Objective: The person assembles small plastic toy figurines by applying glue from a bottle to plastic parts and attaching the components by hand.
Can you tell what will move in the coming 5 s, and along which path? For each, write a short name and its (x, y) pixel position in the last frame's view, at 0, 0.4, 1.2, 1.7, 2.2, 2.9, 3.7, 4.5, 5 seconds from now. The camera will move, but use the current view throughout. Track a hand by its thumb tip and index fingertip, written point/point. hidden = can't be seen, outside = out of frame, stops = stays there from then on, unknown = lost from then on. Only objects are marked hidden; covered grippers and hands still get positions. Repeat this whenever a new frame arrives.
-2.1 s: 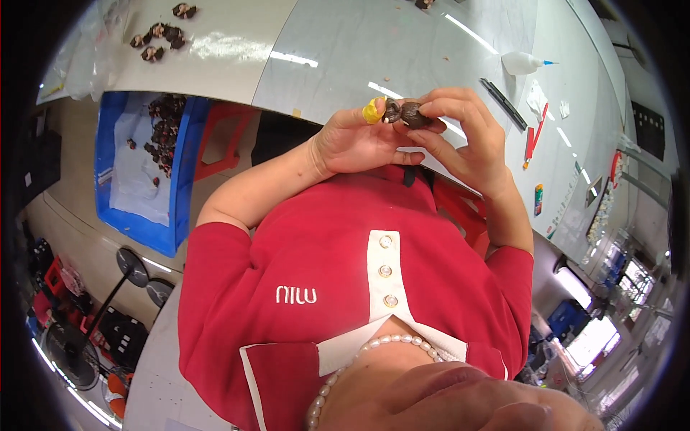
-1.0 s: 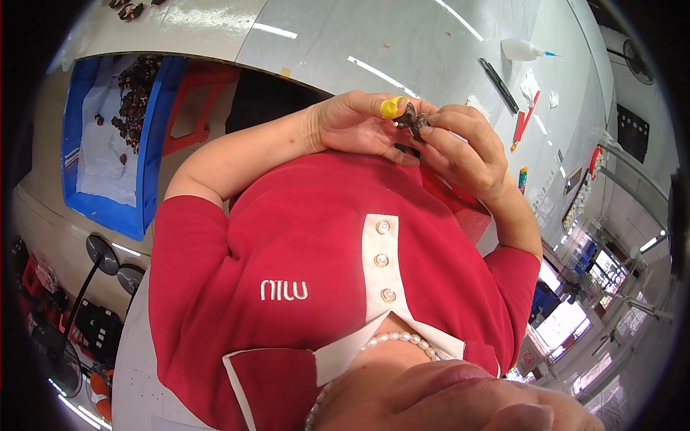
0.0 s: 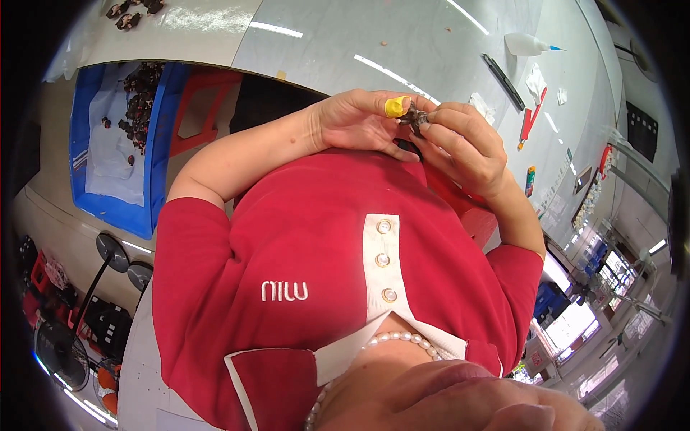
brown monkey figurine with red bow: (414, 119) (416, 119) (417, 121) (417, 121) (417, 120) (417, 116) (422, 99) stops
right hand: (427, 129)/(430, 128) (423, 132)/(430, 125) (422, 134)/(432, 128) (427, 133)/(433, 129) (424, 134)/(431, 127) (425, 131)/(435, 125) (425, 112)/(438, 96) stops

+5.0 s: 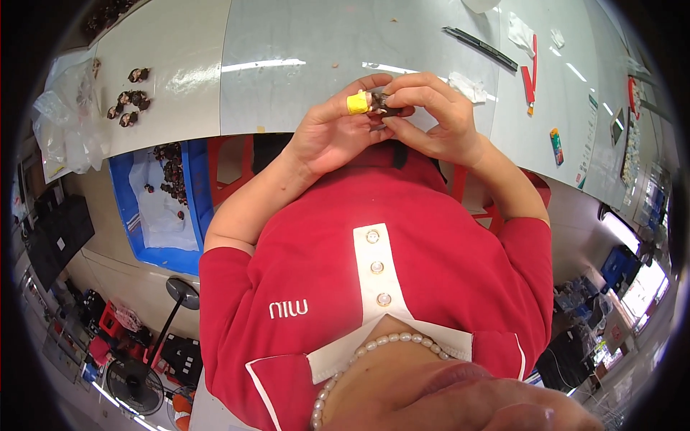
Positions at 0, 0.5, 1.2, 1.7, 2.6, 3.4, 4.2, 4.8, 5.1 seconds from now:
brown monkey figurine with red bow: (384, 105) (386, 105) (388, 115) (394, 122) (400, 117) stops
crumpled white tissue: (468, 87) (468, 87) (397, 118) (406, 119) (423, 107) (475, 80) stops
left hand: (358, 95)/(391, 78) (357, 91)/(395, 78) (363, 104)/(400, 90) (368, 112)/(411, 97) (373, 106)/(410, 92) (365, 108)/(409, 91) (366, 106)/(410, 92) stops
right hand: (395, 115)/(394, 102) (442, 100)/(447, 81) (418, 111)/(408, 110) (414, 117)/(408, 115) (437, 108)/(433, 104) (397, 142)/(408, 111) (398, 138)/(408, 112) stops

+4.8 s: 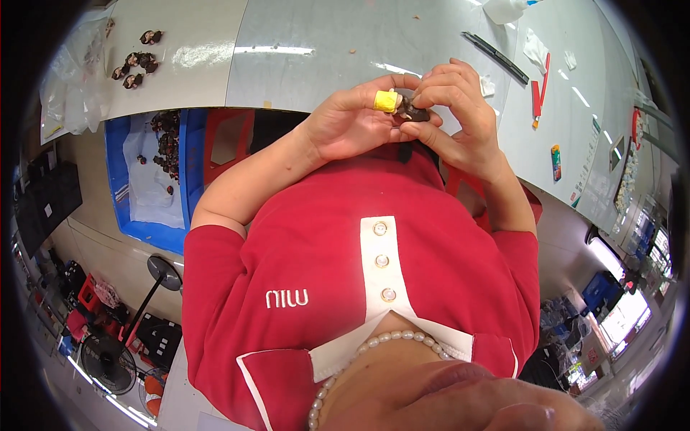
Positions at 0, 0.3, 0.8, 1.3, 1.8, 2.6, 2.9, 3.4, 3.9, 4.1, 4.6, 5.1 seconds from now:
brown monkey figurine with red bow: (412, 110) (413, 109) (415, 114) (414, 93) (406, 87) (400, 82) (404, 78) (406, 74) (403, 74) (406, 80) stops
right hand: (408, 127)/(423, 103) (409, 127)/(424, 103) (409, 133)/(425, 110) (411, 111)/(429, 91) (408, 101)/(422, 81) (401, 96)/(415, 75) (404, 91)/(417, 71) (409, 88)/(423, 65) (406, 88)/(417, 67) (408, 93)/(420, 72) (403, 98)/(416, 79) (403, 91)/(413, 66)

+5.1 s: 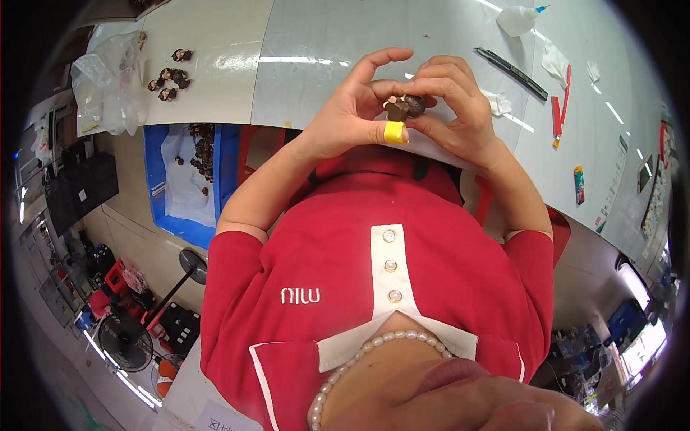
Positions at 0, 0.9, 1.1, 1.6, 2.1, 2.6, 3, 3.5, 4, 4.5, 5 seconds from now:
brown monkey figurine with red bow: (405, 107) (402, 96) (401, 95) (399, 91) (402, 93) (371, 53) (248, 58) (203, 54) (187, 53) hidden hidden
left hand: (411, 136)/(408, 52) (399, 117)/(383, 36) (397, 119)/(385, 41) (391, 111)/(384, 40) (397, 112)/(390, 44) (379, 74)/(365, 18) (255, 64)/(241, 42) (206, 59)/(198, 43) (195, 60)/(187, 46) (195, 52)/(187, 44) (192, 51)/(185, 48)
right hand: (408, 113)/(412, 89) (418, 104)/(415, 79) (417, 104)/(413, 76) (418, 92)/(413, 76) (420, 93)/(415, 80) (428, 75)/(424, 68) (418, 84)/(414, 78) (416, 82)/(412, 75) (418, 78)/(414, 71) (424, 68)/(423, 62) (425, 68)/(425, 64)

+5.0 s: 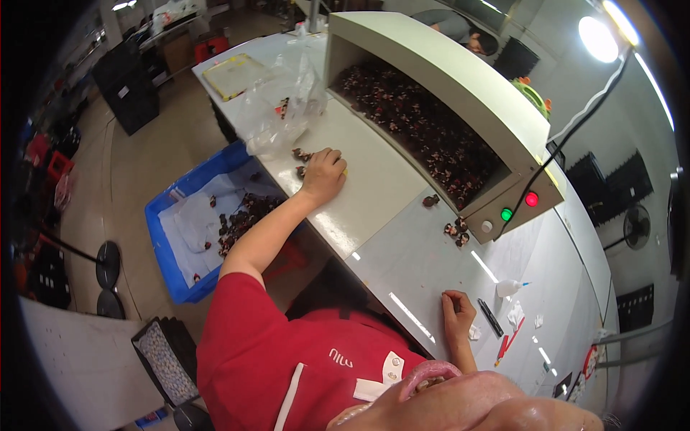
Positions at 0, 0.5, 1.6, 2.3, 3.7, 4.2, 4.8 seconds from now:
dark brown monkey figurine: (431, 200) (431, 200) (431, 200) (431, 200) (431, 200) (429, 199) (433, 264)
left hand: (341, 171)/(342, 165) (363, 192)/(365, 187) (358, 190)/(360, 186) (359, 189)/(361, 184) (368, 192)/(370, 188) (424, 203)/(429, 192) (423, 269)/(431, 258)
right hand: (447, 297)/(447, 295) (426, 287)/(426, 283) (422, 290)/(423, 285) (421, 289)/(422, 284) (424, 292)/(424, 287) (424, 293)/(425, 288) (438, 287)/(442, 279)

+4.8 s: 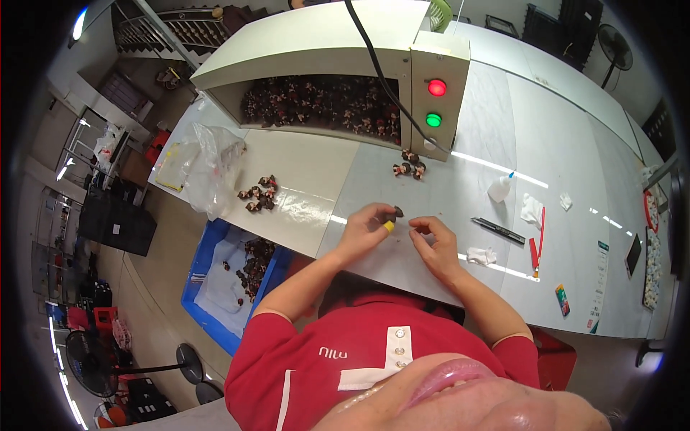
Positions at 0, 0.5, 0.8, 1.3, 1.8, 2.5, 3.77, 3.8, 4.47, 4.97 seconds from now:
dark brown monkey figurine: (392, 214) (403, 227) (403, 229) (403, 227) (407, 223) (418, 219) (411, 225) (411, 226) (402, 229) (400, 231)
left hand: (390, 224)/(392, 209) (397, 235)/(398, 221) (394, 231)/(401, 220) (393, 226)/(402, 219) (399, 224)/(408, 215) (409, 227)/(415, 216) (405, 230)/(410, 219) (405, 231)/(410, 219) (398, 235)/(404, 224) (396, 237)/(400, 224)
right hand: (413, 233)/(414, 223) (410, 232)/(410, 215) (408, 237)/(406, 221) (407, 236)/(408, 222) (413, 230)/(412, 217) (422, 227)/(422, 217) (418, 231)/(417, 220) (418, 231)/(417, 220) (425, 259)/(383, 257) (445, 419)/(355, 387)

